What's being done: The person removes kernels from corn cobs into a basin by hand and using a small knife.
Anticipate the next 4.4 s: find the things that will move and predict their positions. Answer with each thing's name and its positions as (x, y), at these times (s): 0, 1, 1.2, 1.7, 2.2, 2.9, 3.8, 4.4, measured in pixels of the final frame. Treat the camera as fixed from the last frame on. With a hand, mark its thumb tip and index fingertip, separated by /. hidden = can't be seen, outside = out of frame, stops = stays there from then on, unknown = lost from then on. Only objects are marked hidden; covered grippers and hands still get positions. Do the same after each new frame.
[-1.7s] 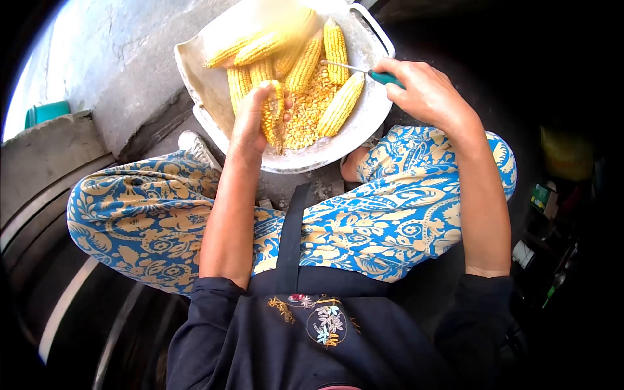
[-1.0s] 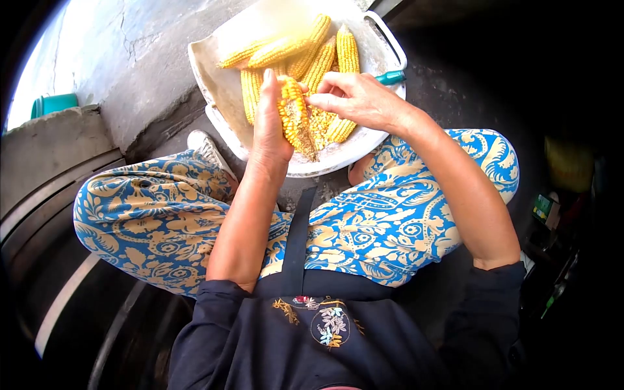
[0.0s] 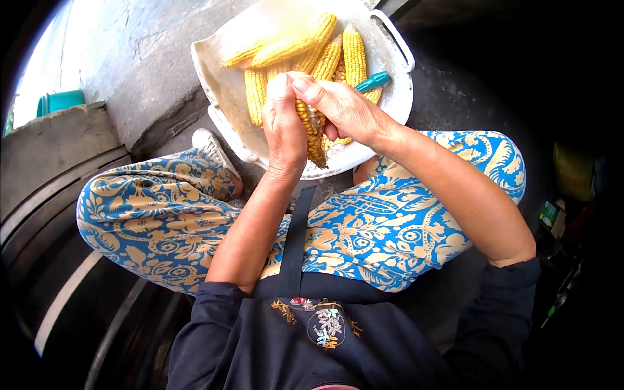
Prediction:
partly shelled corn cob: (311, 125) (314, 126) (309, 124) (315, 127) (313, 123) (311, 118) (307, 121) (301, 115)
left hand: (281, 78)/(306, 77) (282, 82)/(311, 84) (274, 82)/(305, 83) (290, 83)/(320, 87) (288, 79)/(316, 90) (267, 78)/(297, 79) (259, 82)/(292, 80) (270, 71)/(283, 78)
right hand: (299, 81)/(296, 102) (297, 104)/(304, 106) (303, 97)/(304, 105) (305, 90)/(308, 113) (312, 101)/(309, 117) (296, 109)/(306, 85) (307, 93)/(300, 88) (311, 97)/(305, 95)

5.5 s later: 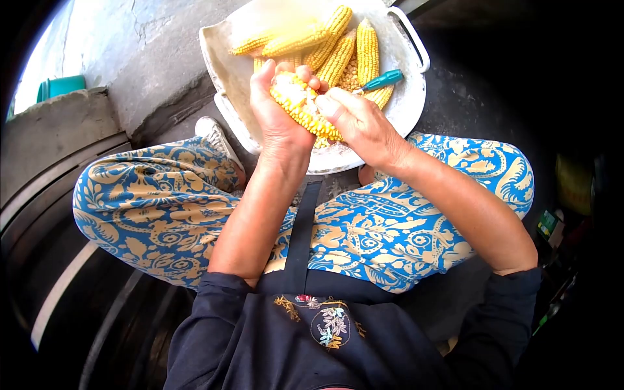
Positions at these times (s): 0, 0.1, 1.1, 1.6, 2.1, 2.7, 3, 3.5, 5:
partly shelled corn cob: (306, 106) (306, 106) (315, 100) (320, 98) (325, 104) (317, 101) (300, 96) (316, 100) (312, 99)
left hand: (267, 60)/(286, 71) (266, 60)/(286, 72) (279, 54)/(310, 69) (266, 56)/(304, 65) (265, 58)/(298, 65) (250, 63)/(289, 64) (240, 66)/(274, 65) (247, 62)/(285, 65) (251, 61)/(287, 66)
right hand: (321, 103)/(320, 105) (324, 103)/(323, 103) (313, 111)/(318, 99) (320, 103)/(325, 101) (341, 75)/(325, 102) (334, 83)/(330, 96) (325, 106)/(323, 111) (341, 80)/(334, 100) (354, 98)/(357, 96)

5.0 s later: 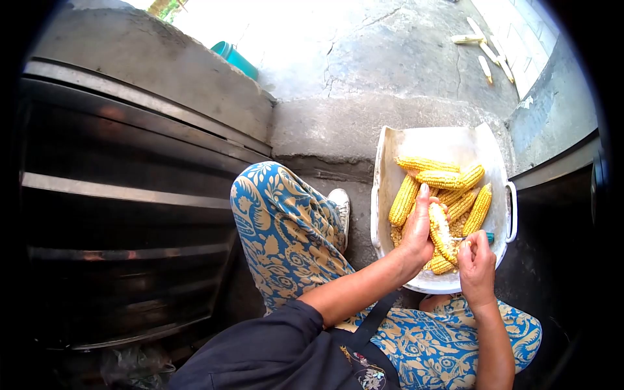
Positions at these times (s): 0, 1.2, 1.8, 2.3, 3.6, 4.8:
partly shelled corn cob: (442, 234) (460, 251) (470, 250) (463, 247) (461, 251) (469, 247)
left hand: (421, 187)/(437, 202) (467, 226)/(463, 232) (466, 233)/(476, 225) (464, 223)/(470, 228) (466, 225)/(464, 236) (466, 226)/(475, 219)
right hand: (465, 246)/(467, 245) (471, 237)/(466, 244) (481, 230)/(471, 242) (476, 234)/(474, 235) (466, 241)/(469, 247) (487, 230)/(472, 230)

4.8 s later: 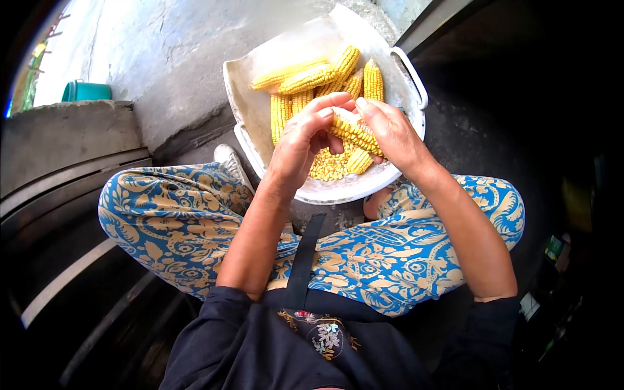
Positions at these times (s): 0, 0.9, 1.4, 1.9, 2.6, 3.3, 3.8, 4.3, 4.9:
partly shelled corn cob: (353, 132) (355, 134) (346, 129) (352, 137) (339, 137) (333, 129) (330, 125) (335, 129) (330, 121)
left hand: (328, 110)/(344, 96) (337, 117)/(347, 108) (306, 104)/(335, 96) (323, 115)/(341, 107) (327, 105)/(343, 114) (304, 99)/(323, 111) (291, 96)/(311, 104) (298, 102)/(318, 108) (285, 99)/(300, 104)
right hand: (366, 102)/(350, 110) (365, 106)/(365, 113) (361, 107)/(361, 108) (363, 109)/(362, 112) (335, 131)/(353, 131) (339, 131)/(346, 132) (354, 109)/(343, 128) (353, 113)/(360, 125) (344, 128)/(352, 122)

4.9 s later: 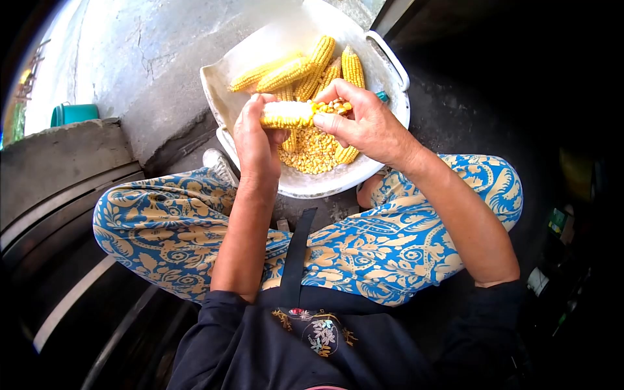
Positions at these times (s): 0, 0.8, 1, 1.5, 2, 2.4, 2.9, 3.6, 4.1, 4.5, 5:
partly shelled corn cob: (302, 114) (294, 110) (289, 110) (301, 115) (298, 117) (302, 121) (309, 118) (316, 111) (318, 116) (308, 115) (310, 116)
left hand: (255, 98)/(271, 100) (241, 94)/(261, 94) (240, 94)/(258, 94) (266, 96)/(280, 101) (261, 99)/(272, 104) (270, 99)/(282, 105) (272, 95)/(291, 103) (294, 102)/(299, 92) (293, 96)/(300, 101) (285, 94)/(294, 104) (293, 94)/(296, 101)
right hand: (315, 119)/(324, 112) (331, 93)/(337, 109) (328, 103)/(330, 102) (330, 103)/(340, 107) (328, 103)/(331, 90) (327, 119)/(330, 112) (313, 136)/(332, 119) (331, 84)/(330, 105) (332, 96)/(327, 112) (322, 112)/(327, 119) (331, 104)/(332, 115)

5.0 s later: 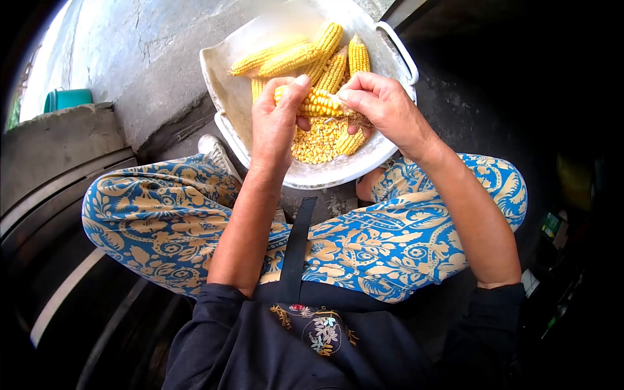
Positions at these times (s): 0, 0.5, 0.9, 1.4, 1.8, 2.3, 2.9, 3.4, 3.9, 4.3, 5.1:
partly shelled corn cob: (320, 102) (332, 112) (344, 113) (334, 125) (341, 111) (337, 110) (337, 114) (336, 114) (342, 108) (342, 105) (351, 110)
left hand: (303, 79)/(304, 86) (319, 86)/(322, 91) (323, 93)/(332, 96) (325, 98)/(327, 100) (303, 85)/(319, 83) (302, 85)/(327, 94) (309, 87)/(328, 96) (307, 84)/(329, 92) (309, 90)/(325, 87) (306, 85)/(323, 79) (329, 92)/(335, 86)
right hand: (343, 91)/(342, 103) (333, 92)/(339, 106) (346, 90)/(340, 105) (339, 104)/(344, 102) (351, 83)/(354, 88) (351, 82)/(355, 87) (349, 88)/(354, 93) (346, 89)/(351, 97) (351, 84)/(354, 96) (350, 77)/(352, 100) (351, 78)/(341, 108)

